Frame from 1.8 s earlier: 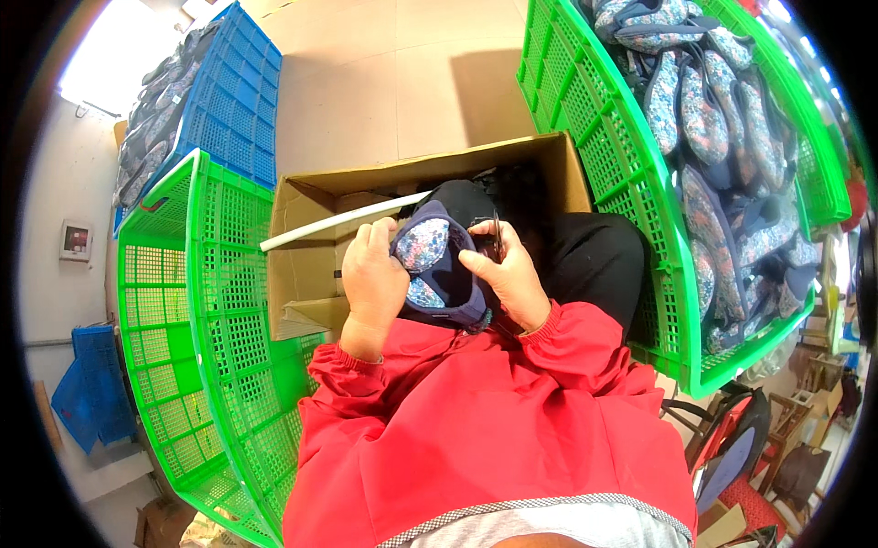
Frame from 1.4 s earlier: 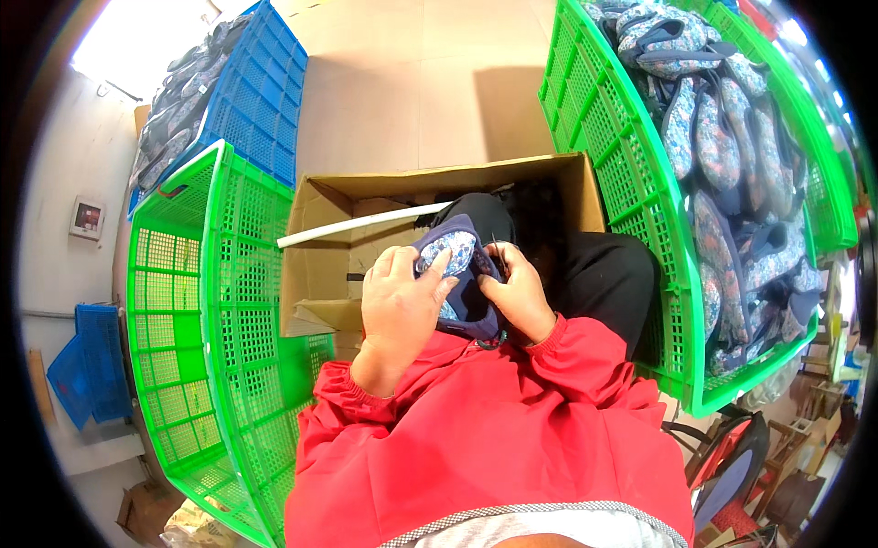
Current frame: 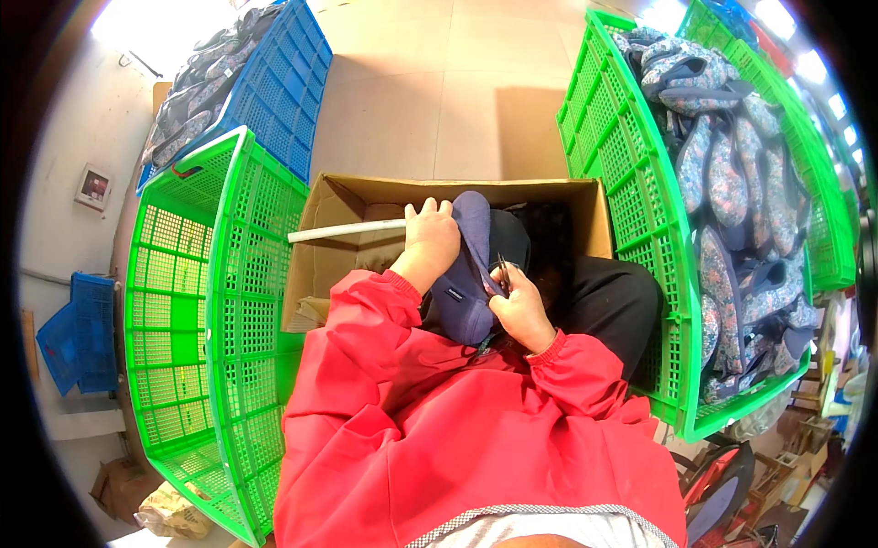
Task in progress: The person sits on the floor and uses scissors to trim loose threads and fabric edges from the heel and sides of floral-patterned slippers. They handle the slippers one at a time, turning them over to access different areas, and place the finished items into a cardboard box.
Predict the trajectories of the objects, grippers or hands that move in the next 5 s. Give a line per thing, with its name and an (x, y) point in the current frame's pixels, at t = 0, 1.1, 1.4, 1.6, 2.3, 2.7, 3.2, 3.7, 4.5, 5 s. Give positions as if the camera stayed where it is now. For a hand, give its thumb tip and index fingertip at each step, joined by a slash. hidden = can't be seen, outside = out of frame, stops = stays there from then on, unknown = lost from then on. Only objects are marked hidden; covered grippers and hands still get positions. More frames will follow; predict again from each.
navy slipper with floral lining: (465, 270) (455, 290) (458, 294) (440, 280) (434, 275) (439, 275) (468, 262) (499, 271) (219, 220) hidden
metal thread snips: (503, 275) (526, 292) (535, 289) (540, 288) (519, 288) (554, 277) (570, 267) (590, 271) (582, 275) (575, 274)
left hand: (448, 235)/(446, 227) (398, 229)/(417, 194) (434, 247)/(418, 201) (404, 238)/(385, 193) (402, 224)/(381, 199) (356, 225)/(358, 220) (359, 231)/(380, 241) (418, 243)/(423, 243) (231, 276)/(212, 270) (381, 269)/(381, 253)
right hand: (496, 298)/(495, 282) (501, 308)/(506, 300) (502, 311)/(504, 297) (521, 301)/(519, 286) (497, 297)/(502, 302) (539, 271)/(529, 269) (558, 264)/(539, 270) (579, 259)/(568, 271) (569, 261)/(560, 266) (559, 264)/(552, 266)

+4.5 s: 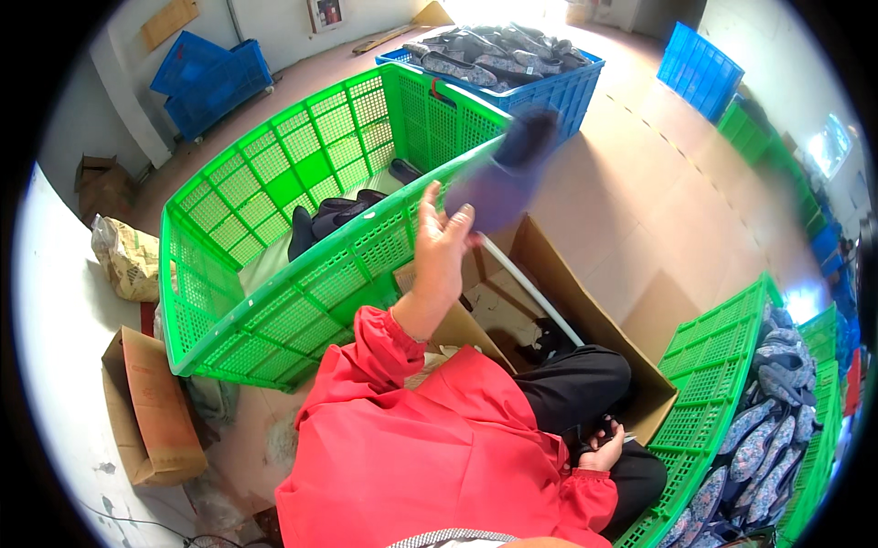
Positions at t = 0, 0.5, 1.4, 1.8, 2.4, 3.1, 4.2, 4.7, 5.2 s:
left hand: (473, 215)/(447, 190) (543, 320)/(550, 310) (594, 414)/(596, 411) (592, 415)/(592, 414) (591, 415)/(591, 415) (589, 416)/(594, 414) (590, 416)/(596, 415) (596, 409)/(600, 404) (597, 410)/(599, 405)
right hand: (623, 424)/(615, 422) (619, 420)/(612, 418) (607, 423)/(615, 413) (601, 422)/(612, 416) stops

